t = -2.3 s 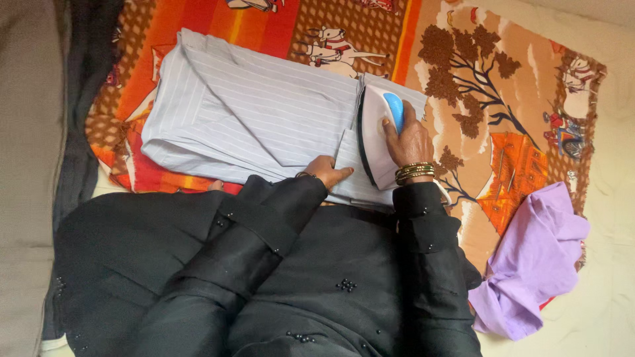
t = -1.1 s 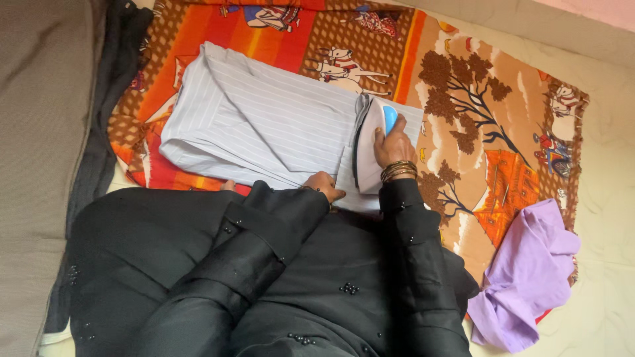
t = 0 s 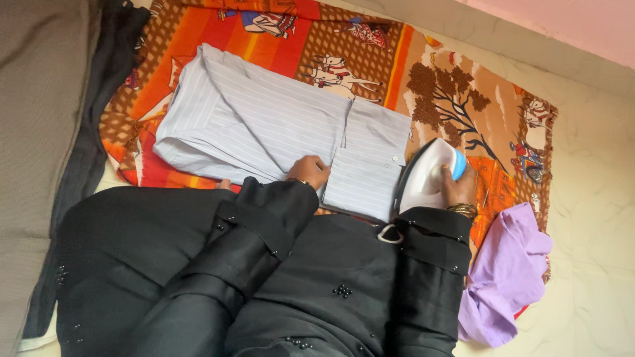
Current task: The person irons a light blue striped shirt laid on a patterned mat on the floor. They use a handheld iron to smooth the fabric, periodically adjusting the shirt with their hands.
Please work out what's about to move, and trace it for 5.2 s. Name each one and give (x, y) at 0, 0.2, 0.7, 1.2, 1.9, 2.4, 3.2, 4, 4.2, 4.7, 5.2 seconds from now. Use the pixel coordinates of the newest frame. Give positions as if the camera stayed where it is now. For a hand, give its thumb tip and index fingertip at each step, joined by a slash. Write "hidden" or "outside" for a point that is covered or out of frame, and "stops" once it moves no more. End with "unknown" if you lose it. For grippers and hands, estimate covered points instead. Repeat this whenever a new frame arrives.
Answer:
white and blue iron: (431, 178) (447, 186) (456, 181) stops
left hand: (328, 170)/(323, 172) (337, 142)/(334, 144) (347, 136)/(338, 135) (344, 128)/(338, 123) (380, 156)/(380, 157) (386, 154)/(385, 156) (385, 158)/(386, 150) (382, 157)/(387, 154) (386, 156)/(388, 155) (386, 155)/(388, 154) (384, 152)/(378, 152)
right hand: (445, 167)/(461, 166) (460, 178)/(477, 176) (407, 157)/(408, 154) (384, 170)/(389, 161) (387, 163)/(392, 161) (388, 162)/(393, 160) (391, 162)/(391, 153) (391, 161)/(394, 158) (390, 161)/(393, 160) (388, 165)/(392, 162) (392, 160)/(395, 155)

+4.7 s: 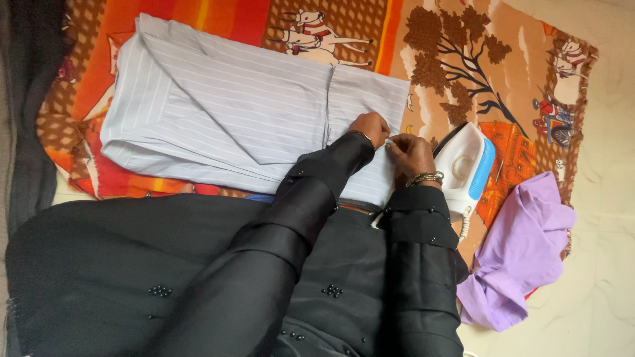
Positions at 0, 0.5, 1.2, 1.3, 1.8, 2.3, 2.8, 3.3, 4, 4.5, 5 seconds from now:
left hand: (386, 133)/(388, 131) (385, 128)/(378, 127) (396, 133)/(377, 131) (394, 142)/(386, 135) (386, 133)/(377, 131) (392, 142)/(382, 135) (390, 130)/(384, 136) (387, 148)/(387, 138) (391, 137)/(379, 132) (389, 135)/(377, 129) (386, 133)/(378, 127)

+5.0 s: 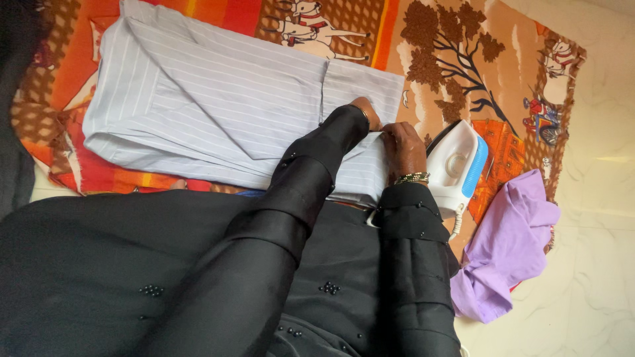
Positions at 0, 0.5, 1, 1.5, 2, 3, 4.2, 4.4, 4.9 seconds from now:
white and blue iron: (457, 165) (457, 165) (457, 165) (457, 165) (457, 165) (457, 165) (397, 108) (371, 112) (369, 112)
light blue striped shirt: (243, 102) (243, 102) (244, 101) (243, 99) (241, 99) (266, 109) (251, 100) stops
left hand: (378, 125)/(369, 119) (381, 131)/(369, 127) (383, 133)/(368, 123) (378, 129)/(369, 117) (376, 130)/(371, 125) (320, 139)/(313, 129) (302, 186)/(299, 175) (300, 189)/(297, 181) (311, 193)/(308, 181)
right hand: (384, 134)/(386, 130) (383, 132)/(389, 131) (384, 134)/(387, 131) (381, 134)/(386, 130) (383, 135)/(387, 130) (399, 157)/(399, 145) (420, 157)/(452, 144) (385, 157)/(415, 139) (385, 158)/(419, 137)

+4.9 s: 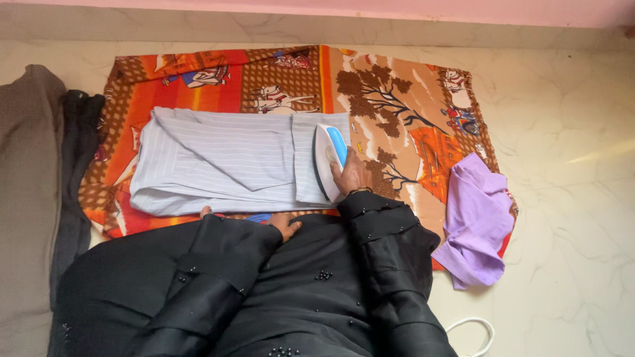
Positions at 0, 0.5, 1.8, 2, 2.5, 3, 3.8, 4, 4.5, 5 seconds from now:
white and blue iron: (330, 161) (328, 160) (329, 161) (330, 159) (326, 163) (318, 165) (331, 153) (326, 158) (325, 159) (317, 156)
left hand: (301, 224)/(299, 220) (309, 216)/(302, 217) (300, 211)/(302, 190) (299, 218)/(301, 198) stops
right hand: (333, 165)/(349, 146) (328, 169)/(346, 147) (331, 164)/(345, 144) (331, 160)/(346, 139) (328, 164)/(341, 141) (318, 166)/(330, 142) (328, 155)/(343, 135) (324, 159)/(337, 135) (323, 160)/(337, 137) (317, 156)/(329, 131)

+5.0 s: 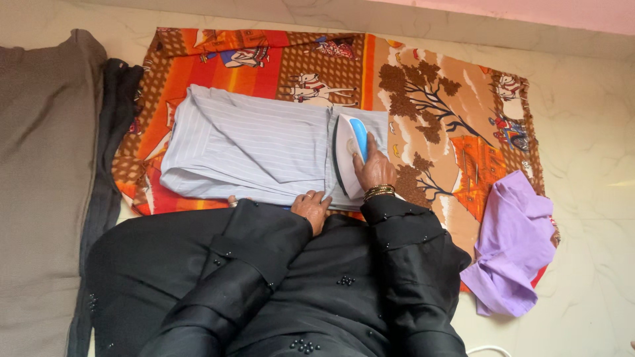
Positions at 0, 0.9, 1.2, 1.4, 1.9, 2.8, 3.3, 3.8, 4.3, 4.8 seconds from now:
white and blue iron: (350, 154) (363, 154) (361, 156) (362, 158) (351, 152) (350, 154) (361, 152) (365, 158) (377, 144) (358, 145)
right hand: (355, 157)/(371, 132) (367, 158)/(384, 136) (366, 159)/(382, 135) (365, 161)/(384, 138) (355, 153)/(370, 128) (354, 157)/(366, 131) (365, 154)/(378, 131) (371, 162)/(386, 138) (383, 149)/(401, 129) (362, 146)/(374, 123)

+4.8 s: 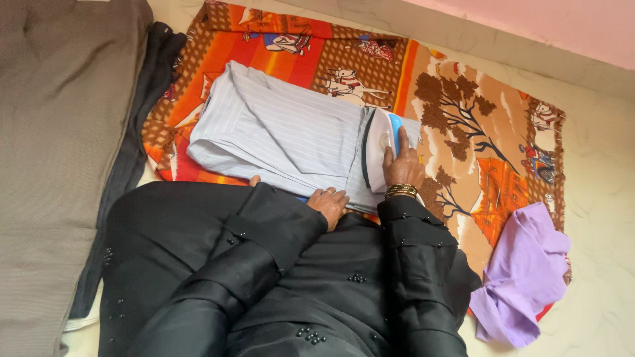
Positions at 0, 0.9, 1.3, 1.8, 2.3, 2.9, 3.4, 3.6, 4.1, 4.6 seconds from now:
white and blue iron: (384, 147) (388, 167) (409, 163) (376, 153) (395, 158) (389, 151) (380, 146) (394, 155) (459, 191) (465, 198)
right hand: (388, 149)/(404, 127) (391, 167)/(408, 145) (412, 165)/(432, 146) (382, 156)/(395, 132) (399, 159)/(415, 139) (394, 152)/(410, 131) (386, 151)/(398, 129) (401, 155)/(416, 137) (463, 188)/(490, 183) (407, 175)/(423, 173)

